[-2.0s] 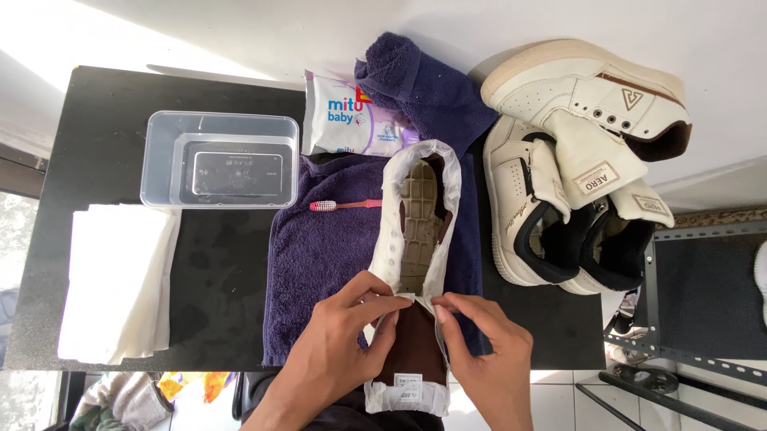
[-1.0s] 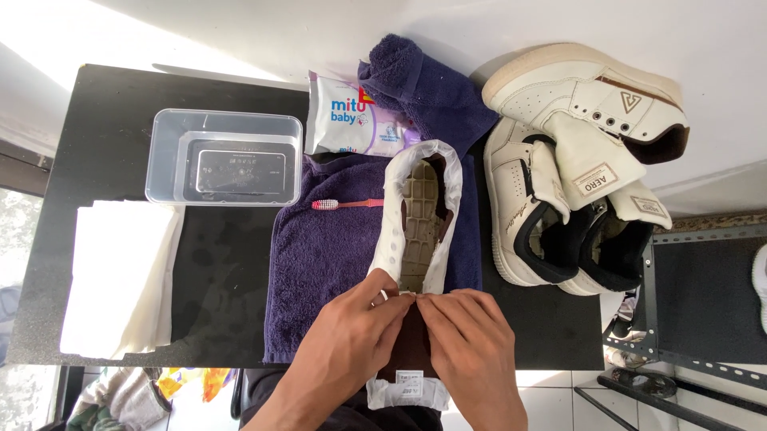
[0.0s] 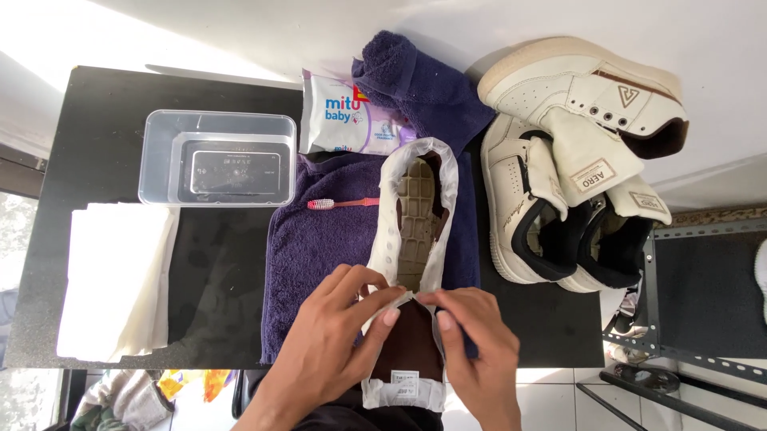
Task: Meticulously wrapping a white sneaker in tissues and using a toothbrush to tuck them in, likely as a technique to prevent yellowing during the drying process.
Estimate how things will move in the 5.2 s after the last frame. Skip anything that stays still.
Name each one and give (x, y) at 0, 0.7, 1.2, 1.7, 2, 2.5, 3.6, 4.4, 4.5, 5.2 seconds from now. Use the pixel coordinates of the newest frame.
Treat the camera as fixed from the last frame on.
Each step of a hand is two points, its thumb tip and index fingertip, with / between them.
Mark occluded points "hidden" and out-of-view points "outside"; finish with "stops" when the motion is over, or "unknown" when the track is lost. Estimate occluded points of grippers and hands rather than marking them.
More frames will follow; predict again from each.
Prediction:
left hand: (394, 311)/(405, 292) (408, 353)/(408, 312) (386, 360)/(410, 297) (352, 364)/(364, 352) (347, 392)/(364, 379) (367, 393)/(384, 377) (372, 406)/(383, 394) (377, 403)/(388, 396) (378, 405)/(391, 397) (379, 382)/(383, 383)
right hand: (444, 314)/(429, 298) (448, 361)/(425, 306) (487, 362)/(430, 297) (443, 341)/(455, 343) (454, 384)/(463, 395) (426, 400)/(408, 395) (411, 398)/(403, 400) (439, 396)/(434, 405) (438, 395)/(441, 406) (459, 380)/(450, 394)

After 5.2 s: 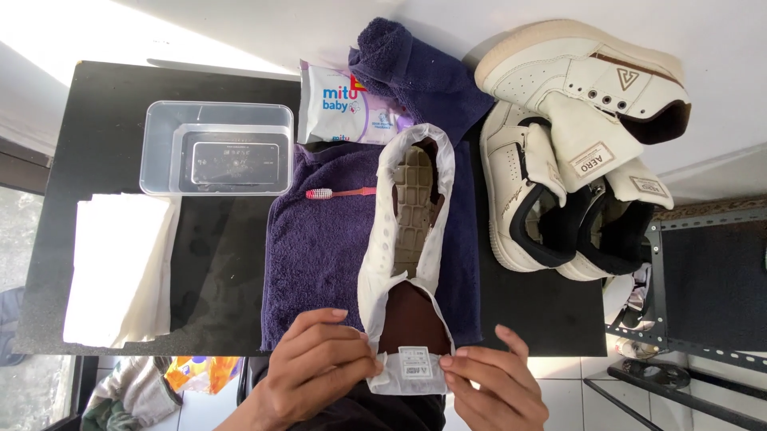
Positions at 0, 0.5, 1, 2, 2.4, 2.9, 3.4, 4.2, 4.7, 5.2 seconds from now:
left hand: (373, 362)/(378, 364) (391, 298)/(388, 297) (406, 259)/(391, 250) (394, 283)/(372, 264) (375, 281)/(387, 284) (373, 289)/(383, 287) (396, 283)/(379, 282) (394, 296)/(363, 280) (385, 290)/(349, 274) (385, 280)/(353, 262)
right hand: (456, 364)/(447, 377) (453, 311)/(462, 318) (423, 315)/(480, 225) (405, 278)/(418, 279) (415, 285)/(413, 300) (407, 298)/(407, 301) (399, 288)/(424, 287) (407, 290)/(429, 292) (404, 289)/(431, 289) (407, 286)/(433, 286)

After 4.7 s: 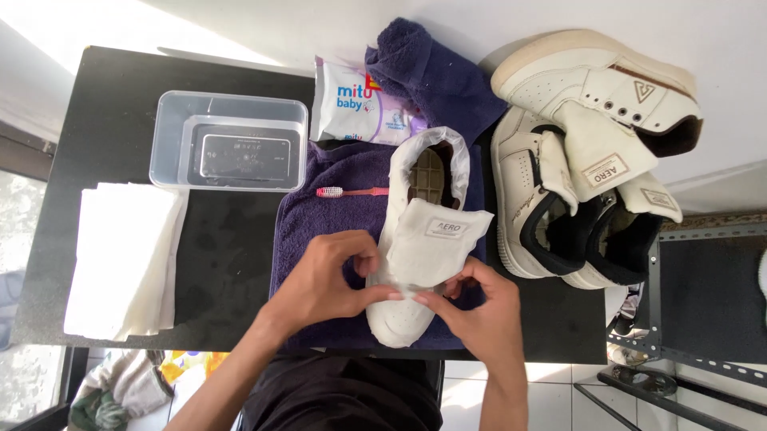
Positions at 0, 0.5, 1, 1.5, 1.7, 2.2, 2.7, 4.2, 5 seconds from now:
left hand: (402, 294)/(366, 277) (401, 284)/(369, 264) (395, 283)/(376, 261) (356, 281)/(359, 255) (400, 382)/(392, 309) (394, 408)/(381, 310) (404, 422)/(390, 309) (415, 395)/(425, 350) (401, 350)/(375, 267)
right hand: (418, 294)/(447, 295) (421, 290)/(447, 292) (426, 290)/(447, 289) (464, 294)/(464, 287) (451, 349)/(462, 301) (405, 365)/(438, 313) (417, 366)/(430, 323) (436, 374)/(432, 334) (454, 337)/(466, 276)

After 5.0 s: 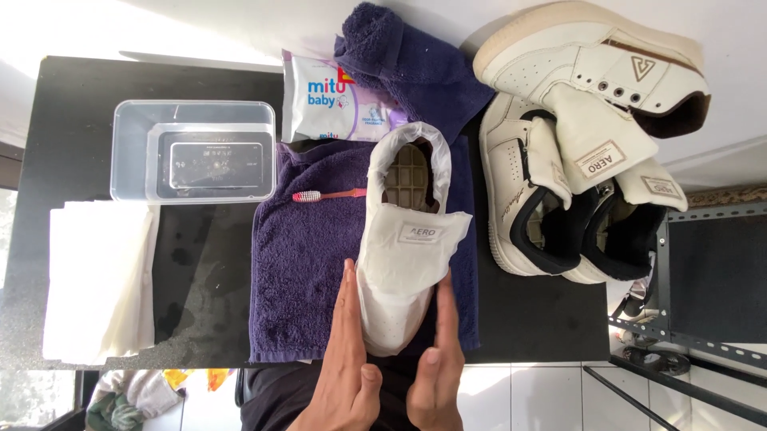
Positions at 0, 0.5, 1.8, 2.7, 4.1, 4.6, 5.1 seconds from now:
tissue-wrapped white sneaker: (403, 239) (403, 238) hidden (392, 241) (339, 291) (346, 287) (345, 288)
left hand: (372, 367)/(349, 274) (357, 332)/(353, 252) (377, 92)/(395, 77) (367, 137)/(387, 130) (184, 324)/(186, 239) (236, 315)/(233, 236) (124, 323)/(188, 238)
right hand: (433, 347)/(448, 277) (437, 329)/(448, 265) unknown

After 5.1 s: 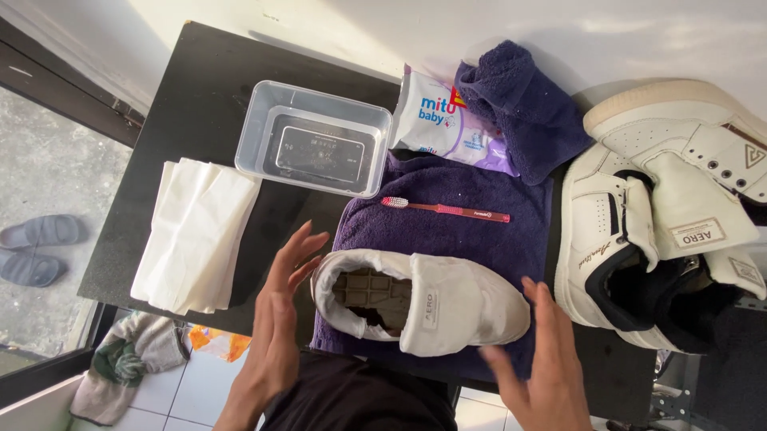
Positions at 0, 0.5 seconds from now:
left hand: (279, 297)/(312, 227) (295, 274)/(318, 262)
right hand: (484, 350)/(541, 284) (533, 312)/(548, 298)

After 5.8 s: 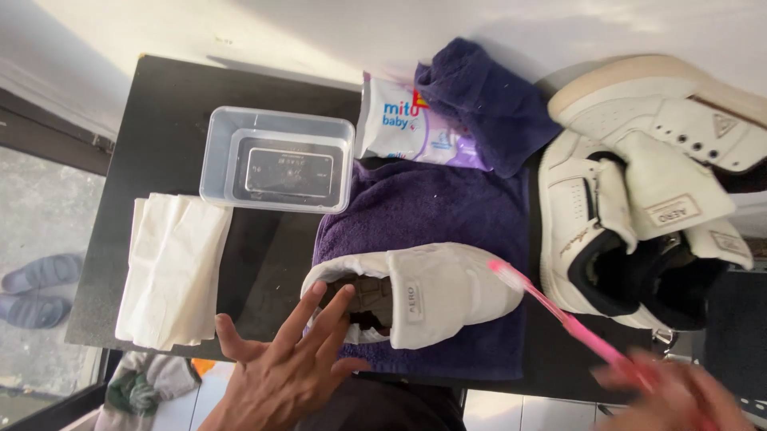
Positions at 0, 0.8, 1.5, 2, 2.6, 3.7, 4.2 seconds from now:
tissue-wrapped white sneaker: (412, 295) (391, 308) (396, 305) stops
pink toothbrush: (570, 323) (446, 199) (436, 209) stops
left hand: (367, 363)/(345, 316) (316, 337)/(323, 343) (324, 337)/(324, 345) (328, 340)/(335, 337) (325, 337)/(325, 345) (325, 332)/(335, 340) (323, 333)/(332, 342)
right hand: (679, 368)/(674, 352) (481, 210)/(483, 195) (481, 218)/(490, 193) (493, 241)/(502, 210) (508, 280)/(519, 241) (534, 326)/(542, 281) (530, 331)/(540, 282)

